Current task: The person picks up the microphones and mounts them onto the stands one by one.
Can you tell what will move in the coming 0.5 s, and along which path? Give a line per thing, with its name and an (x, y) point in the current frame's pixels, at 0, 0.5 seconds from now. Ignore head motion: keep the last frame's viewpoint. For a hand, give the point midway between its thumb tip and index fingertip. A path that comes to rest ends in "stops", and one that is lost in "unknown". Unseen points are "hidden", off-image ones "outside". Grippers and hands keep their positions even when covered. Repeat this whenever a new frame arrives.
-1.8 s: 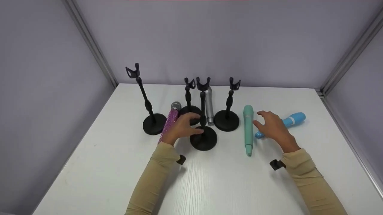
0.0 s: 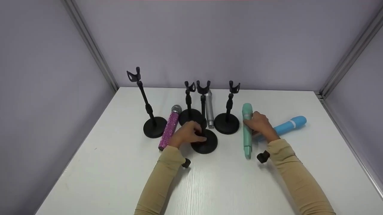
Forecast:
mint green microphone: (247, 130) (254, 117)
right hand: (247, 120) (254, 105)

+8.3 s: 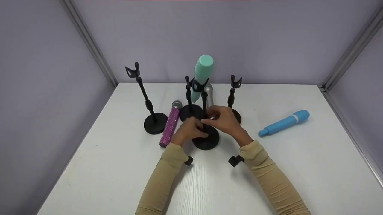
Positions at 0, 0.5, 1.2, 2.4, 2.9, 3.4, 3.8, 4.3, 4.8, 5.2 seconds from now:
mint green microphone: (201, 76) (201, 76) (202, 77) (200, 77) (201, 85) (202, 97) stops

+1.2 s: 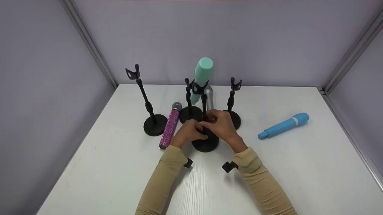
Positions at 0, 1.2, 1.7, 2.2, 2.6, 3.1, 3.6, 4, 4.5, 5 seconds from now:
mint green microphone: (202, 79) (200, 79) (201, 87) (202, 99) stops

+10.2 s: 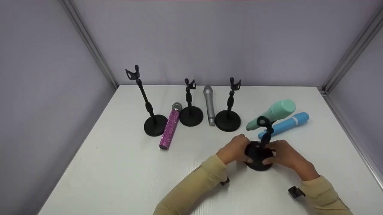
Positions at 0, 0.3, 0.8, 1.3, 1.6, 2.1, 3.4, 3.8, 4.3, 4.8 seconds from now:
mint green microphone: (271, 115) (280, 117) (295, 119) (309, 117) (316, 116) (324, 114) stops
black microphone stand: (264, 144) (271, 146) (284, 148) (296, 146) (302, 145) (308, 142) stops
blue microphone: (284, 126) (284, 126) (284, 126) (284, 126) (284, 126) (284, 126) (284, 126) (284, 126) (282, 126) (274, 129)
left hand: (250, 155) (257, 157) (268, 159) (280, 157) (285, 156) (289, 154) (267, 145) (241, 138) (230, 136) (227, 134)
right hand: (262, 155) (270, 158) (282, 160) (293, 159) (297, 158) (303, 156) (301, 164) (274, 144) (273, 131) (263, 132)

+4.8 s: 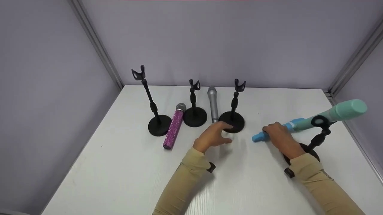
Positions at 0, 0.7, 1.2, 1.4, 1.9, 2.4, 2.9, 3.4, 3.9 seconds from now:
blue microphone: (279, 130) (265, 128) (262, 126) (261, 125) (259, 125) (260, 123) (259, 112) (260, 109) hidden
left hand: (231, 135) (230, 133) (229, 132) (228, 131) (228, 132) (226, 130) (227, 121) (233, 113) unknown
right hand: (267, 133) (258, 132) (265, 128) (263, 127) (261, 124) (261, 120) (260, 110) (260, 107) unknown

